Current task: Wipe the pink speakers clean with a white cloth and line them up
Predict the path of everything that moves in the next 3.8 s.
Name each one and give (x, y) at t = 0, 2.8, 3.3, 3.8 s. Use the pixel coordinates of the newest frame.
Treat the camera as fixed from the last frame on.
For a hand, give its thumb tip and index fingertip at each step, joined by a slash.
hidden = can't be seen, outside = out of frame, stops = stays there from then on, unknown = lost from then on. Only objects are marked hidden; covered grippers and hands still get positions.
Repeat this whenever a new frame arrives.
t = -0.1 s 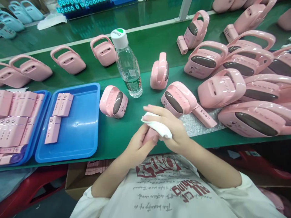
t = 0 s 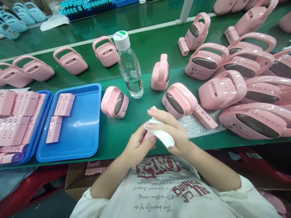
white cloth: (161, 133) hidden hidden (168, 118)
pink speaker with handle: (106, 53) (114, 49) (86, 56) (133, 128)

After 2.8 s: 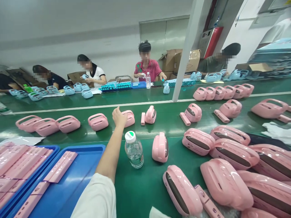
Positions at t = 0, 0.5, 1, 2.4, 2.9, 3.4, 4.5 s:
white cloth: hidden hidden outside (154, 216) (159, 205) (190, 212) outside
pink speaker with handle: (127, 119) (105, 129) outside outside outside outside outside
left hand: (127, 114)/(123, 109) (99, 123)/(102, 120) (136, 208)/(136, 201) outside/(132, 203) outside/(144, 203) outside/(134, 211) outside/(140, 213)

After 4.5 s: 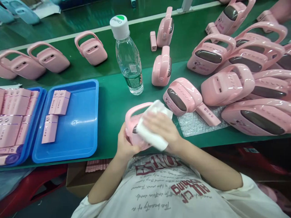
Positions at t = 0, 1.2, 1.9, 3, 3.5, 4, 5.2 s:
white cloth: (154, 125) (156, 122) (166, 120) (158, 132) (162, 98) (139, 133) (179, 109)
pink speaker with handle: (139, 127) (142, 118) (146, 127) (122, 104) stops
pink toy microphone: (63, 102) (63, 102) (63, 102) (59, 105) (117, 130) hidden hidden
left hand: (148, 140)/(142, 117) (136, 117)/(152, 112) (129, 120)/(143, 114) (62, 98)/(60, 103) (79, 125)/(121, 122) (105, 127)/(153, 120) unknown
right hand: (153, 141)/(140, 130) (155, 141)/(139, 129) (163, 128)/(152, 112) (156, 124)/(154, 115) (157, 109)/(155, 94) (145, 142)/(128, 136) (182, 114)/(171, 102)

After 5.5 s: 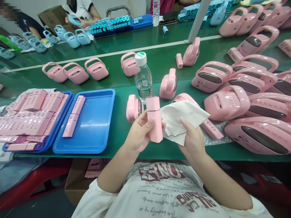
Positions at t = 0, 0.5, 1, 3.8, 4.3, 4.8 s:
white cloth: (183, 119) (145, 138) (163, 136) hidden (174, 127) (167, 117)
pink speaker with handle: (129, 65) (129, 65) (129, 65) (129, 65) (129, 65) (141, 118)
pink toy microphone: (154, 119) (148, 112) (124, 122) (140, 60) (151, 69) (151, 69)
left hand: (157, 119)/(158, 112) (148, 123)/(157, 127) (132, 122)/(134, 126) (145, 69)/(141, 66) (127, 78)/(125, 81) (130, 109)/(134, 108)
right hand: (182, 115)/(181, 108) (151, 147)/(137, 133) (165, 140)/(153, 135) unknown

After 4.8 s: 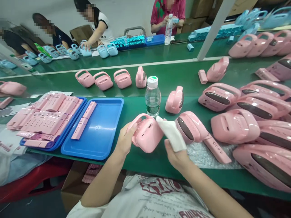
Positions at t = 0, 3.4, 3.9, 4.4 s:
white cloth: (172, 133) (173, 123) (165, 140) (143, 157)
pink speaker with handle: (147, 133) (160, 149) (153, 143) (147, 136)
left hand: (138, 122)/(141, 119) (159, 166)/(157, 138) (146, 137)/(154, 136) (136, 135)/(151, 141)
right hand: (163, 143)/(162, 127) (172, 123)/(161, 121) (164, 143)/(152, 129) (149, 162)/(137, 161)

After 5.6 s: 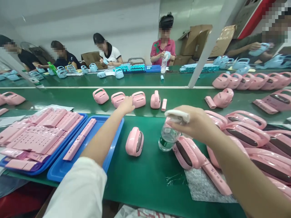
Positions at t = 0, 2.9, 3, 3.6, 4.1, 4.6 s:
white cloth: (177, 116) (148, 189) (177, 176) (144, 199) (167, 206) (169, 189)
pink speaker with handle: (139, 100) (155, 127) stops
pink toy microphone: (74, 148) (142, 150) (141, 169) (148, 164) (152, 161) (149, 165)
left hand: (134, 105)/(132, 100) (130, 157)/(155, 161) (138, 158)/(150, 164) unknown
right hand: (168, 122)/(168, 119) (157, 199)/(137, 182) (187, 173)/(163, 160) outside/(136, 196) (168, 205)/(155, 192) (174, 183)/(171, 189)

